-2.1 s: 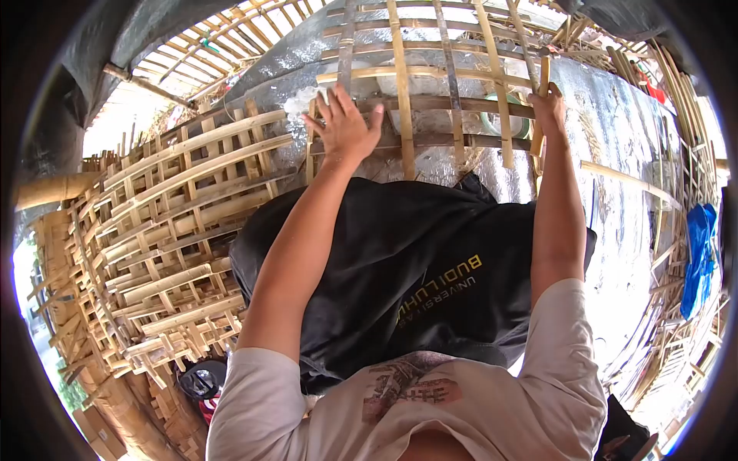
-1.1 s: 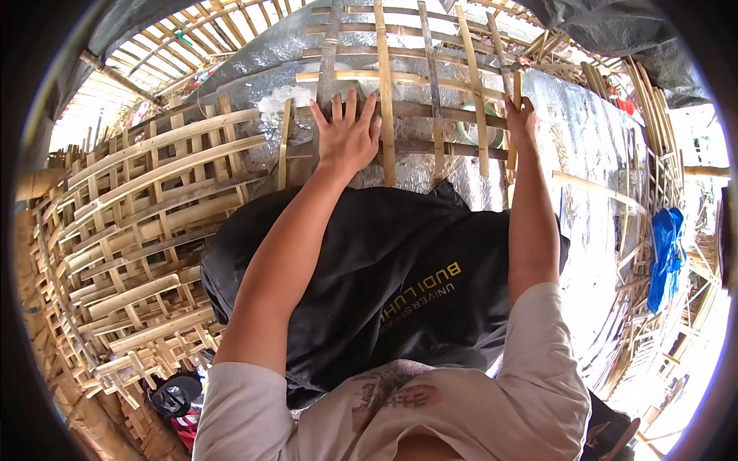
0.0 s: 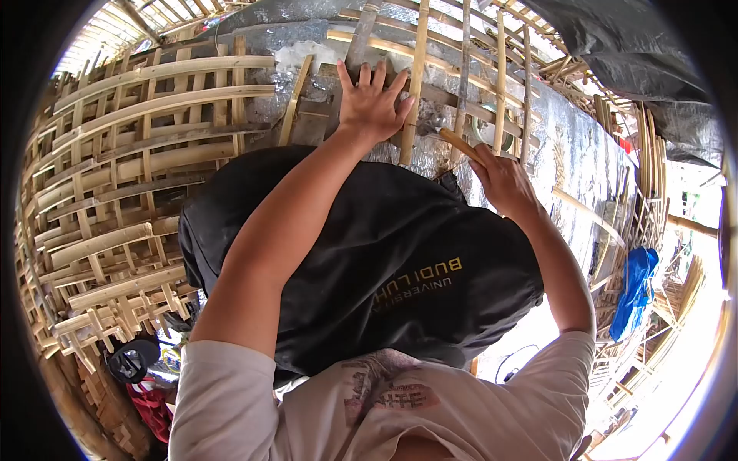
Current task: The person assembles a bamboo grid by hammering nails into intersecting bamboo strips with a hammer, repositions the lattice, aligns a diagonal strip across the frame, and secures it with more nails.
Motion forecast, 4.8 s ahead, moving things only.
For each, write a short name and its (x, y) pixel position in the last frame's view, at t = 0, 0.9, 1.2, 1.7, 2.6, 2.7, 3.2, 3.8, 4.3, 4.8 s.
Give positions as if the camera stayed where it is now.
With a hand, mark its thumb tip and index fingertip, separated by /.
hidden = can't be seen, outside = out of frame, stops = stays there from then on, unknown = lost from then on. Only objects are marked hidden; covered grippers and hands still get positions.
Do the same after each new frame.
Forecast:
wooden-handled hammer: (468, 150) (479, 139) (471, 136) (465, 143) (474, 132) (461, 140) (470, 134) (459, 148) stops
left hand: (408, 98)/(403, 70) (409, 100)/(402, 70) (409, 99)/(403, 69) (412, 99)/(404, 70) (409, 98)/(403, 69) (411, 98)/(403, 68) (410, 99)/(404, 68) (411, 97)/(406, 67) (416, 77)/(401, 37) (367, 63)/(333, 66)
right hand: (473, 162)/(480, 155) (482, 154)/(488, 149) (475, 151)/(481, 144) (470, 157)/(477, 150) (469, 153)/(475, 148) stops

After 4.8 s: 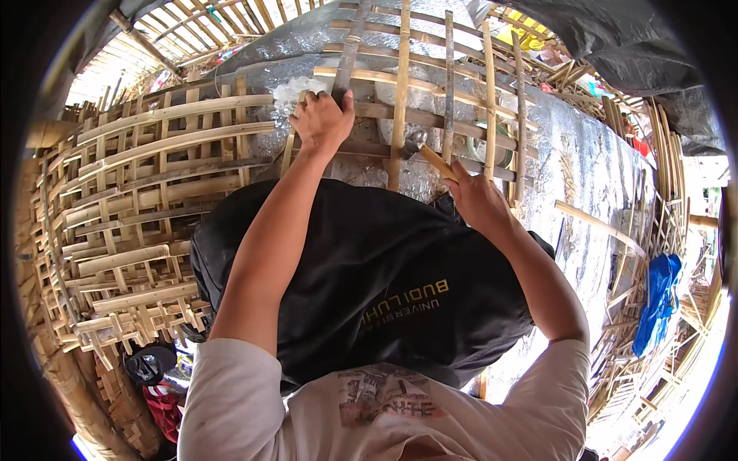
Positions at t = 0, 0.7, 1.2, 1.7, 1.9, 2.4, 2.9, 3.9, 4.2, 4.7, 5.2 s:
bamboo lattice panel: (424, 97) (426, 95) (442, 81) (501, 78) (515, 68) hidden hidden (381, 194) (381, 186) (397, 189) (389, 184)
wooden-handled hammer: (442, 166) (447, 163) (495, 134) (557, 170) (598, 199) (688, 277) (667, 273) (652, 275) (645, 232) (628, 189) (505, 132)
left hand: (350, 95)/(322, 101) (352, 93)/(329, 101) (354, 77)/(331, 82) (389, 48)/(356, 44) outside unknown
right hand: (449, 184)/(456, 169) (455, 176)/(461, 164) (497, 152)/(502, 149) (555, 173)/(553, 177) (598, 193)/(588, 204) (698, 273)/(677, 272) (676, 273)/(654, 269) (665, 266)/(646, 265) (654, 222)/(635, 226) (630, 180)/(612, 190) (505, 147)/(512, 150)

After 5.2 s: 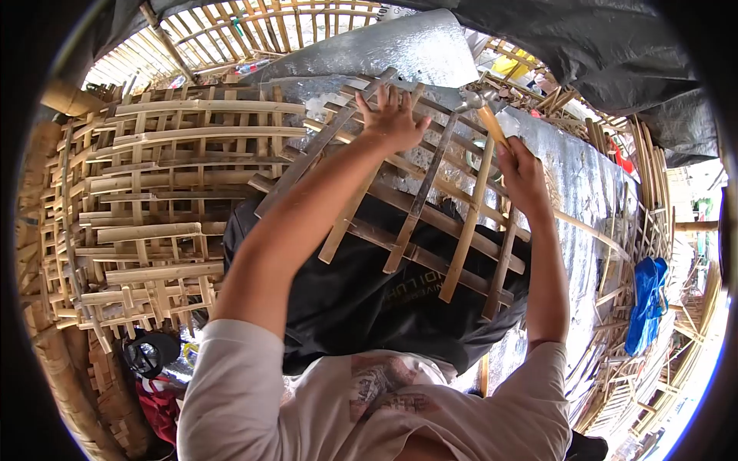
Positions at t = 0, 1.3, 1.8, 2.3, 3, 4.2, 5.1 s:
bamboo lattice panel: (409, 182) (402, 182) (402, 183) (401, 183) (400, 183) (403, 182) (433, 190)
wooden-handled hammer: (499, 138) (430, 52) (443, 93) (457, 92) (454, 95) (502, 125) (562, 204)
left hand: (426, 116)/(403, 91) (421, 126)/(401, 102) (421, 126)/(401, 103) (420, 125)/(400, 102) (419, 127)/(400, 102) (419, 126)/(400, 103) (358, 122)/(339, 105)
right hand: (500, 148)/(504, 152) (435, 57)/(441, 60) (444, 90)/(451, 92) (457, 94)/(462, 99) (454, 100)/(458, 103) (508, 109)/(492, 122) (572, 205)/(570, 209)

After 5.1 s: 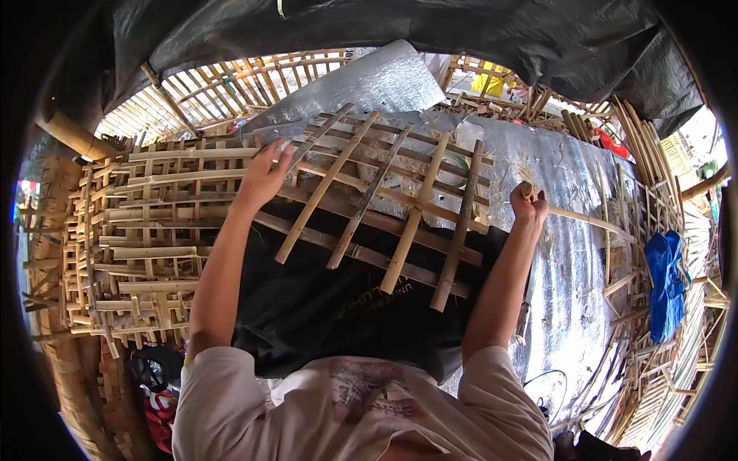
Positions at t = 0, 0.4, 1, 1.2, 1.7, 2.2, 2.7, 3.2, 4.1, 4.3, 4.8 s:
left hand: (291, 148)/(284, 139) (246, 230)/(247, 213) (305, 203)/(295, 216) (308, 204)/(291, 223) (308, 209)/(288, 222) (316, 196)/(299, 215) (321, 200)/(304, 218) (319, 203)/(304, 220) stops
right hand: (540, 190)/(536, 194) (534, 186)/(532, 190) (529, 181)/(528, 187) stops

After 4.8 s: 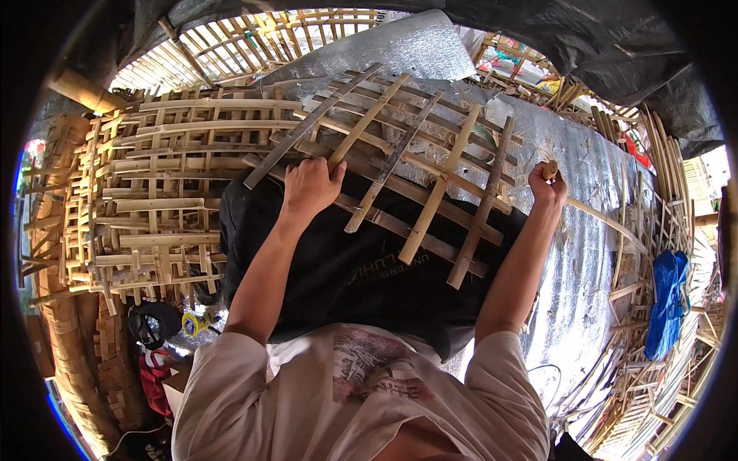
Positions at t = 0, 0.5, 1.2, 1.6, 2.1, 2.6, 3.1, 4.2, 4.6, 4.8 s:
bamboo lattice panel: (390, 160) (390, 161) (390, 160) (389, 160) (387, 126) (373, 14) (388, 19) (374, 108) stops
wooden-handled hammer: (550, 169) (551, 170) (551, 171) (551, 170) (559, 179) (557, 185) (553, 182) (563, 187) (550, 175) (534, 155)
left hand: (342, 165)/(323, 177) (345, 165)/(324, 176) (343, 165)/(324, 177) (342, 165)/(324, 177) (324, 124)/(307, 136) (329, 78)/(333, 80) (404, 130)/(391, 123) (394, 156)/(397, 160) (390, 158)/(397, 161) (382, 158)/(405, 148)
right hand: (553, 164)/(554, 174) (554, 164)/(554, 173) (552, 165)/(557, 172) (553, 164)/(555, 171) (567, 180)/(570, 189) (566, 184)/(567, 188) (563, 181)/(562, 182) (566, 174)/(567, 184) (560, 161)/(557, 169) (539, 137)/(532, 141)

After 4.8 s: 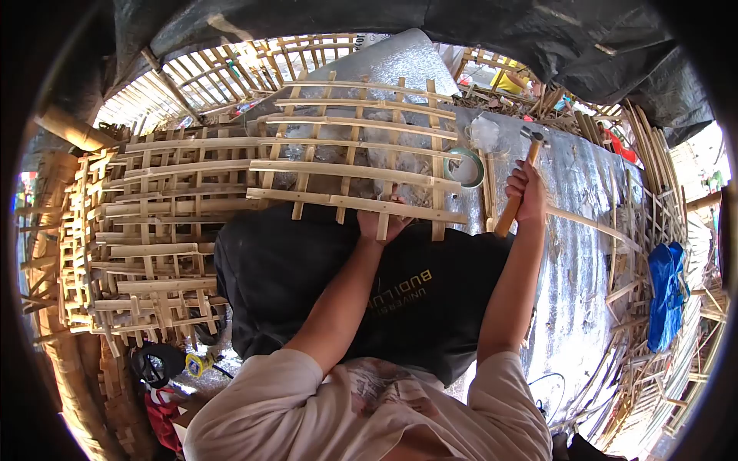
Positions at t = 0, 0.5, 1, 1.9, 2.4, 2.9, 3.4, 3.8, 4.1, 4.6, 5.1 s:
bamboo lattice panel: (357, 148) (359, 148) (359, 154) (371, 148) (366, 145) (371, 141) (371, 142) (377, 142) (378, 143) (367, 142) hidden
wooden-handled hammer: (522, 179) (451, 169) (500, 154) (525, 171) (521, 169) (524, 169) (520, 167) (518, 168) (515, 170) (509, 172) (503, 170)
left hand: (371, 195)/(393, 183) (383, 207)/(393, 204) (374, 245)/(371, 246) (332, 134)/(312, 132) (324, 131)/(316, 125) (329, 125)/(320, 122) (332, 125)/(324, 130) (362, 143)/(346, 122) (398, 217)/(398, 180) (395, 214)/(390, 181) unknown
right hand: (526, 161)/(520, 164) (454, 184)/(459, 176) (494, 161)/(496, 153) (522, 159)/(520, 157) (518, 157)/(514, 156) (519, 159)/(518, 154) (515, 157)/(512, 158) (513, 156)/(510, 157) (512, 158)/(507, 158) (504, 159)/(503, 155) (500, 157)/(496, 158)

